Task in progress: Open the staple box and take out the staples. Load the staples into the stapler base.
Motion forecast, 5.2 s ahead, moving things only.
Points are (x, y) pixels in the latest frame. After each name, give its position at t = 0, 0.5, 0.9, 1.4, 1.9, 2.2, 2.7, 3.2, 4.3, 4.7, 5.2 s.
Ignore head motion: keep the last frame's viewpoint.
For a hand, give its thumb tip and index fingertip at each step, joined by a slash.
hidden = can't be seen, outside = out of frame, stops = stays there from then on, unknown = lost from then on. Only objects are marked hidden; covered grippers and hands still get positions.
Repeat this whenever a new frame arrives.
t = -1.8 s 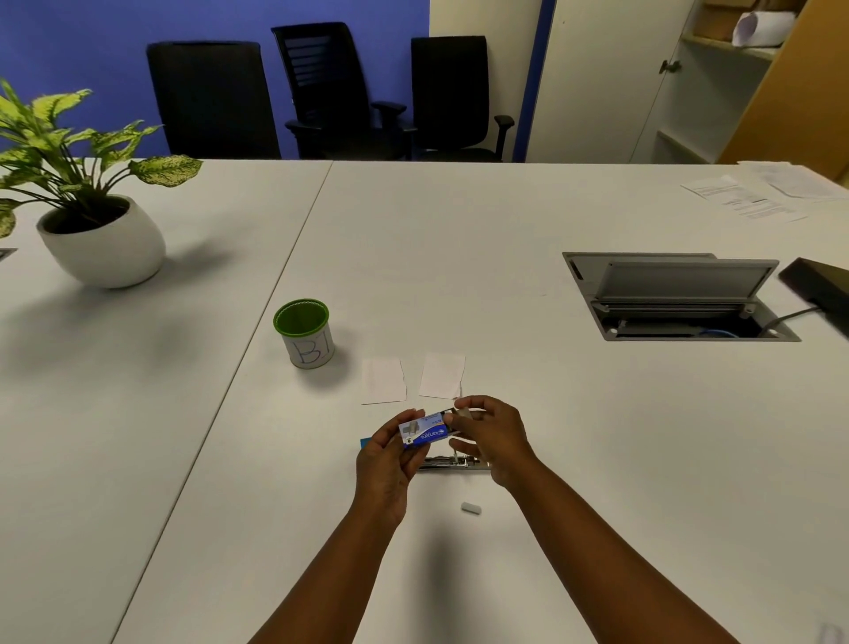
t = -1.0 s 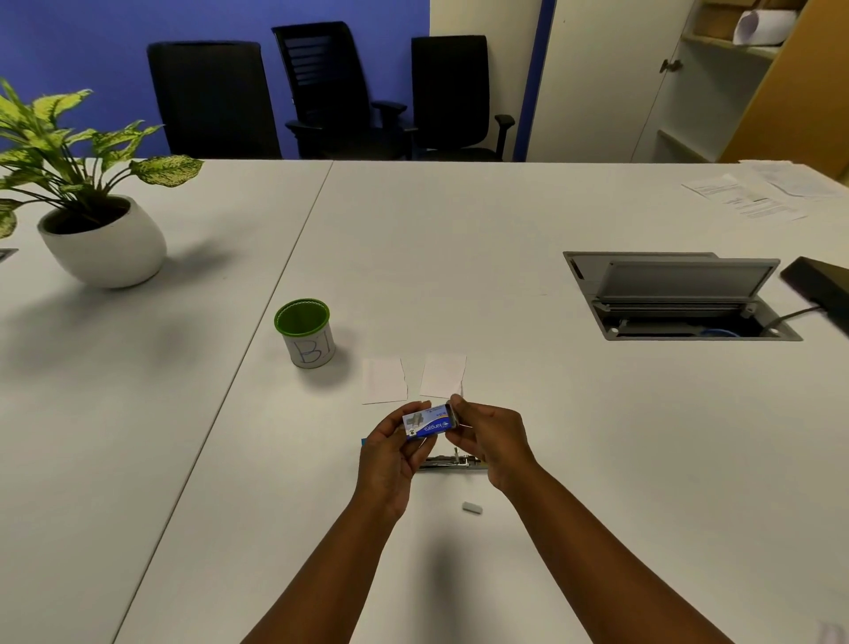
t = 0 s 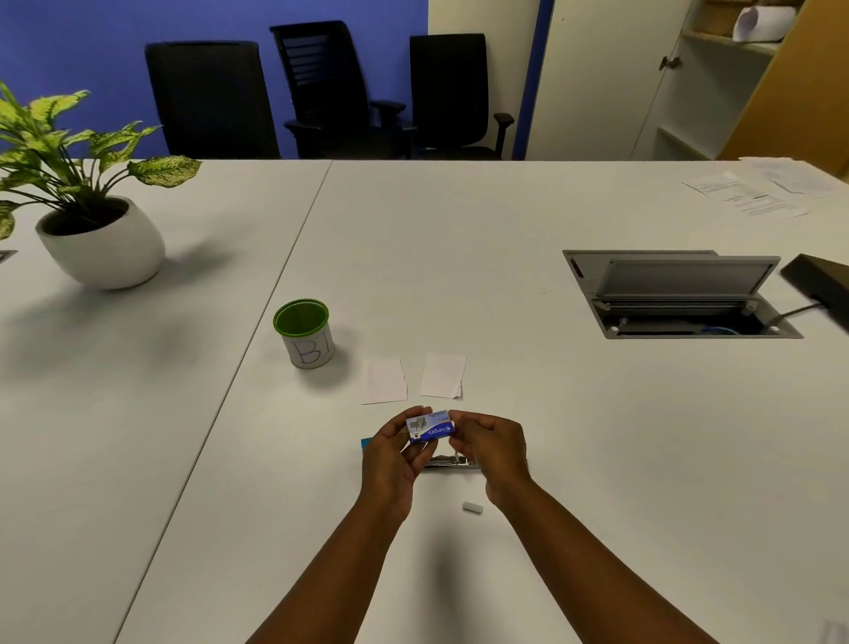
small blue staple box: (430, 425) (435, 431) (456, 429) (524, 388) (513, 377) stops
metal stapler with dark blue tips: (452, 462) (452, 462) (452, 462) (452, 462) (452, 462) (452, 462) (463, 464) (434, 423) (384, 400) (396, 409) (422, 419)
small strip of staples: (472, 507) (472, 507) (472, 507) (472, 507) (472, 507) (472, 507) (472, 507) (472, 507) (467, 422) (465, 386) (432, 385)
left hand: (404, 422)/(419, 411) (426, 425)/(422, 411) (437, 419)/(428, 413) (333, 424)/(320, 401) (341, 422)/(322, 403) (339, 425)/(323, 404) (360, 425)/(357, 408) (411, 426)/(413, 409) (353, 400)/(352, 394) (366, 407)/(365, 400) (394, 414)/(393, 404)
right hand: (455, 410)/(452, 412) (438, 440)/(447, 404) (451, 437)/(455, 413) (519, 400)/(534, 392) (500, 387)/(527, 384) (491, 406)/(488, 403) (476, 464)/(470, 457) (455, 433)/(449, 420) (466, 493)/(462, 491) (468, 397)/(464, 381) (432, 387)/(428, 381)

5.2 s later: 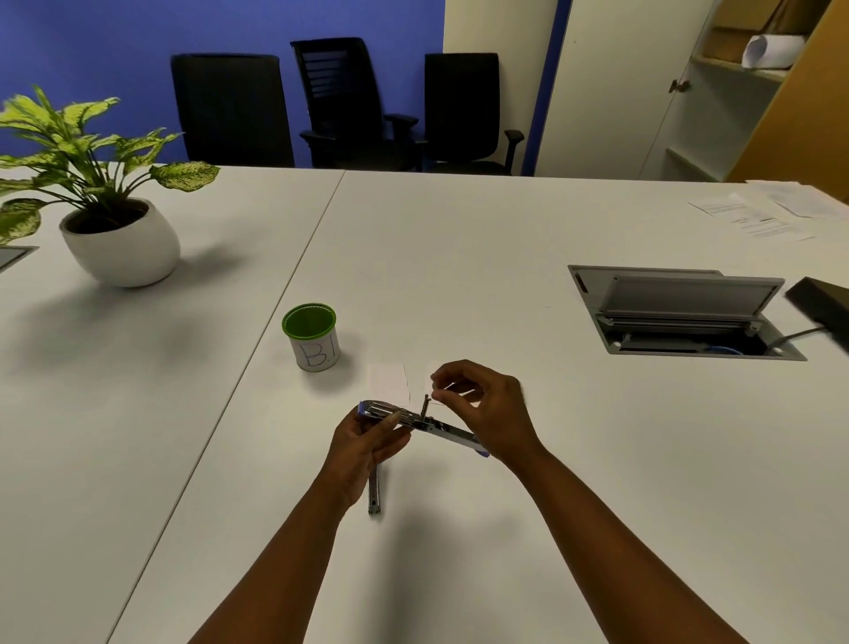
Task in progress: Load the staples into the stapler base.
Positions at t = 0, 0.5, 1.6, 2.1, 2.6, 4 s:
metal stapler with dark blue tips: (423, 424) (401, 426) (423, 429) (425, 419) (422, 413) (419, 413)
left hand: (396, 417)/(395, 408) (404, 430)/(406, 420) (401, 429)/(405, 417) (409, 429)/(410, 414) (406, 417)/(399, 408) (383, 419)/(382, 409)
right hand: (434, 392)/(431, 386) (412, 419)/(406, 418) (431, 389)/(421, 387) (429, 428)/(424, 408) (426, 418)/(404, 377) (460, 420)/(454, 402)

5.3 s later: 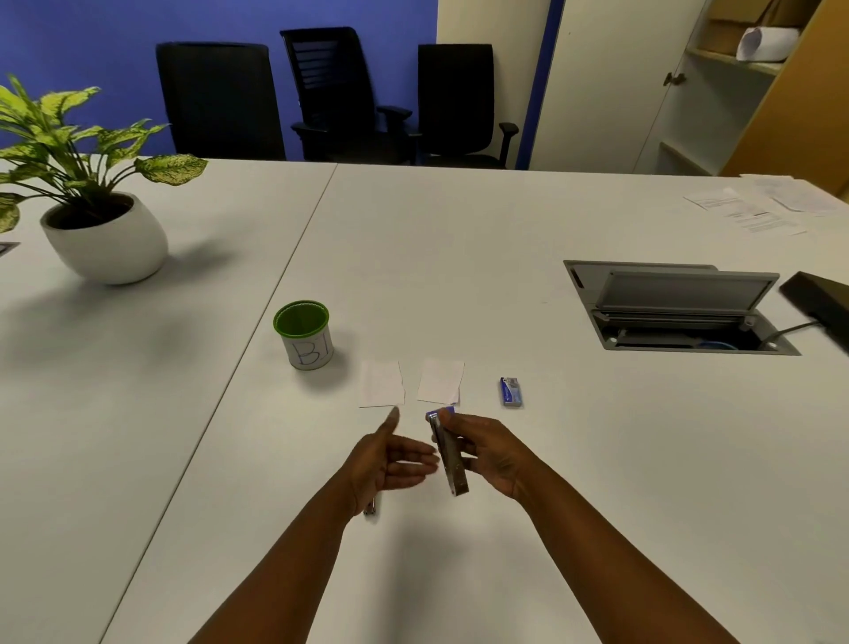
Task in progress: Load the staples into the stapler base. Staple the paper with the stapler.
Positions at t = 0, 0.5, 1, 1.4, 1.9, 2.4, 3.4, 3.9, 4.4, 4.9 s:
metal stapler with dark blue tips: (448, 453) (469, 452) (477, 455) (496, 450) (506, 449) (524, 421) (503, 435) (522, 434) (498, 419) (515, 440)
small white paper slip: (440, 381) (440, 381) (440, 381) (443, 374) (447, 408) (478, 395) (452, 428) (464, 406) (442, 427) (453, 416)
left hand: (399, 410)/(432, 452) (321, 428)/(360, 434) (396, 414)/(396, 408) (438, 409)/(438, 376) (441, 436)/(445, 422) (454, 434)/(465, 399) (437, 400)/(455, 399) (439, 385)/(448, 398) (438, 396)/(439, 400) (445, 411)/(450, 389)
right hand: (434, 416)/(424, 424) (445, 461)/(458, 450) (452, 462)/(470, 447) (475, 423)/(484, 418) (488, 410)/(490, 415) (491, 399)/(502, 405) (478, 429)/(479, 417) (482, 399)/(490, 402) (471, 420)/(470, 419) (469, 416)/(476, 403)

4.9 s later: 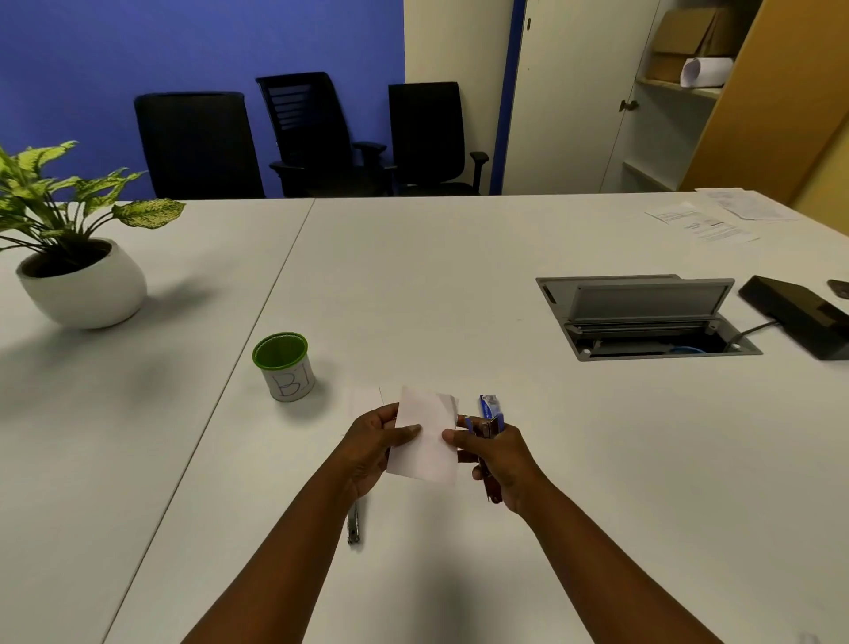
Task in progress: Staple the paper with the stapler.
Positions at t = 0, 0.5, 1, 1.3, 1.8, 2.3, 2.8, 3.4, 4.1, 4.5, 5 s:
metal stapler with dark blue tips: (488, 454) (478, 442) (478, 450) (479, 461) (478, 458) (472, 454) (472, 457) (468, 472) (468, 459) (450, 474) (450, 470)
small white paper slip: (424, 434) (424, 448) (417, 449) (414, 449) (415, 450) (416, 455) (418, 463) (395, 431) (412, 427) (395, 412) (408, 418)
left hand: (420, 432)/(425, 409) (403, 440)/(409, 428) (418, 438)/(419, 435) (417, 439)/(413, 429) (414, 428)/(411, 428) (417, 425)/(417, 429) (425, 434)/(421, 439) (399, 405)/(394, 409) (414, 435)/(413, 442) (402, 425)/(398, 428) (414, 434)/(405, 437)
right hand: (443, 434)/(450, 421) (453, 439)/(444, 431) (448, 437)/(441, 428) (432, 435)/(441, 443) (428, 429)/(435, 436) (427, 445)/(427, 440) (423, 451)/(432, 441) (421, 442)/(424, 450) (427, 444)/(437, 430) (437, 421)/(420, 452) (430, 422)/(422, 449)

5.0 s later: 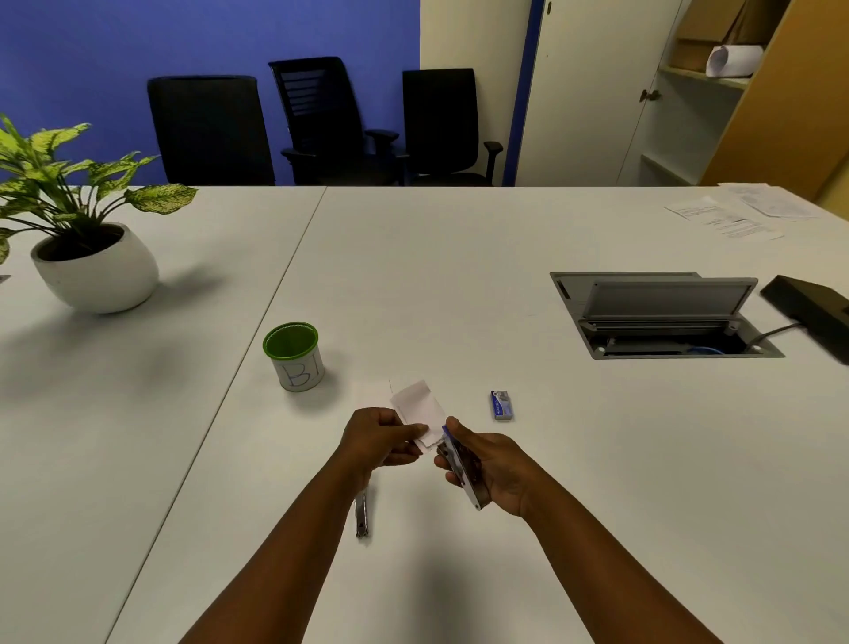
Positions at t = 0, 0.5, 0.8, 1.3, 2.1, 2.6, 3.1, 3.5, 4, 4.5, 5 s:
metal stapler with dark blue tips: (463, 467) (466, 471) (466, 469) (473, 468) (490, 467) (459, 474) (451, 479) (452, 476) (461, 480) stops
small white paper slip: (421, 413) (432, 424) (435, 421) (440, 420) (414, 417) (402, 419) (392, 419) (394, 418) (412, 404) (413, 411) (421, 417)
left hand: (426, 429)/(417, 432) (432, 428)/(426, 423) (432, 425)/(420, 433) (436, 424)/(430, 427) (411, 421)/(410, 412) (398, 421)/(394, 412) (387, 421)/(386, 412) (390, 421)/(387, 412) (388, 385)/(421, 415) (409, 411)/(409, 410) (417, 417)/(415, 418)
right hand: (444, 418)/(434, 445) (441, 423)/(439, 447) (442, 421)/(441, 444) (442, 425)/(447, 439) (461, 436)/(470, 438) (440, 489)/(450, 461) (439, 489)/(442, 462) (429, 484)/(443, 442) (441, 414)/(439, 416) (451, 401)/(448, 398) (430, 427)/(434, 424)

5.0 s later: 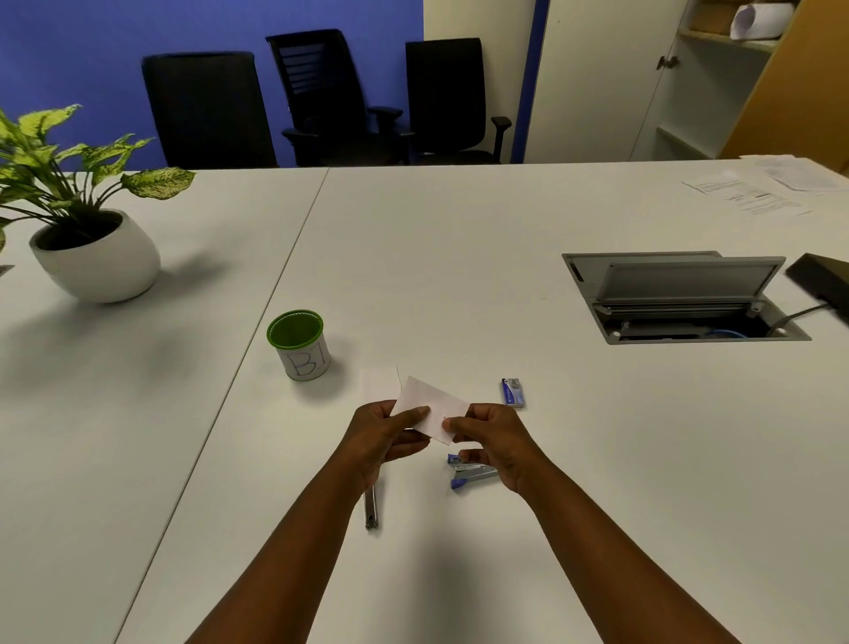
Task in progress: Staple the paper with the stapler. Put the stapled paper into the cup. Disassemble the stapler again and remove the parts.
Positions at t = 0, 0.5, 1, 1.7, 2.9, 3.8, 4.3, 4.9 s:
small white paper slip: (431, 409) (434, 411) (428, 402) (383, 377) (299, 335) stops
metal stapler with turquoise tips: (371, 505) (371, 505) (371, 505) (371, 505) (371, 505) (372, 492) (372, 470) (410, 476)
left hand: (427, 409)/(425, 409) (429, 407)/(424, 404) (423, 400)/(419, 392) (306, 386)/(300, 371) (278, 370)/(280, 333) (311, 429)/(310, 402) (346, 442)/(355, 441) (405, 434)/(402, 436)
right hand: (440, 419)/(445, 416) (442, 417)/(444, 413) (442, 412)/(443, 414) (402, 372)/(403, 364) (311, 320)/(307, 316) (345, 463)/(373, 445) (368, 440)/(379, 421) (409, 415)/(400, 416)

